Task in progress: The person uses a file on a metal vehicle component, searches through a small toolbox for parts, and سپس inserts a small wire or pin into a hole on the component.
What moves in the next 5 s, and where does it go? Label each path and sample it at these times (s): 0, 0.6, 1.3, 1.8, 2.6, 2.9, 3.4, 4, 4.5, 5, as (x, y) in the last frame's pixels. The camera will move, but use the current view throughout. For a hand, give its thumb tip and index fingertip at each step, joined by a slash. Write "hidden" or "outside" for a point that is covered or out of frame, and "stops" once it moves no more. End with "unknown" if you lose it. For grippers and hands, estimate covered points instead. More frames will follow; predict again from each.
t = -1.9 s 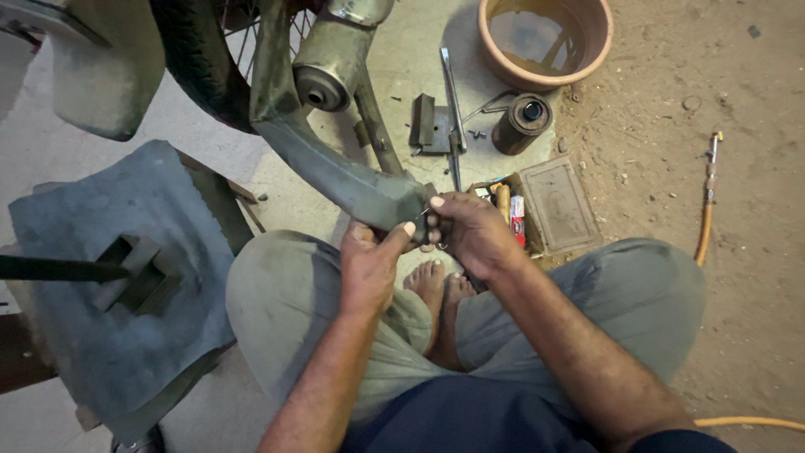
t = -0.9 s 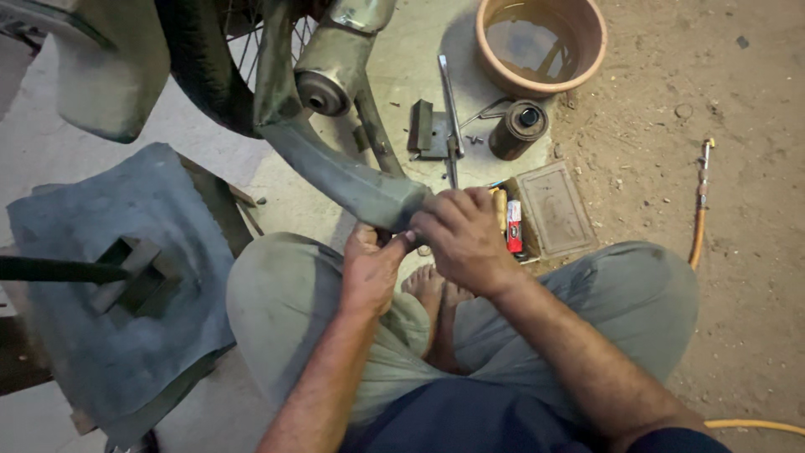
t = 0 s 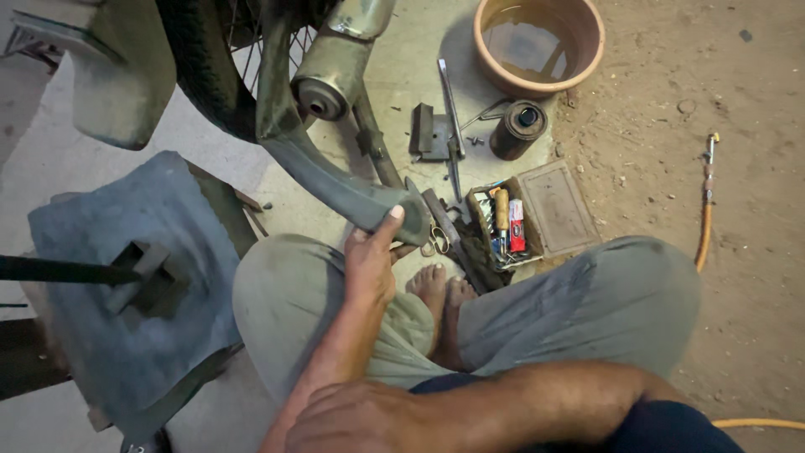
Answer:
right hand: outside/(305, 450) (365, 337)/(347, 328) (436, 219)/(432, 212) (431, 223)/(426, 214) (417, 237)/(416, 234) (414, 238)/(413, 233) (415, 239)/(415, 234) (419, 235)/(416, 237) (440, 211)/(440, 215) (443, 192)/(444, 194)

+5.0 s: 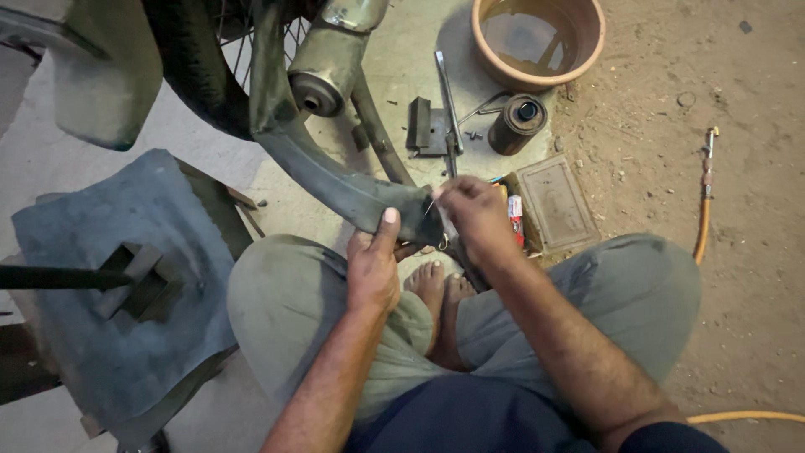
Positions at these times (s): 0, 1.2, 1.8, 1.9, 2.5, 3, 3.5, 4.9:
thin metal needle: (429, 208) (613, 86) hidden hidden hidden hidden (427, 230) (429, 224)
right hand: (443, 189)/(443, 192) (616, 90)/(614, 86) (598, 89)/(592, 85) (612, 83)/(608, 79) (603, 83)/(598, 82) (500, 157)/(490, 146) (436, 240)/(436, 239) (439, 232)/(445, 224)

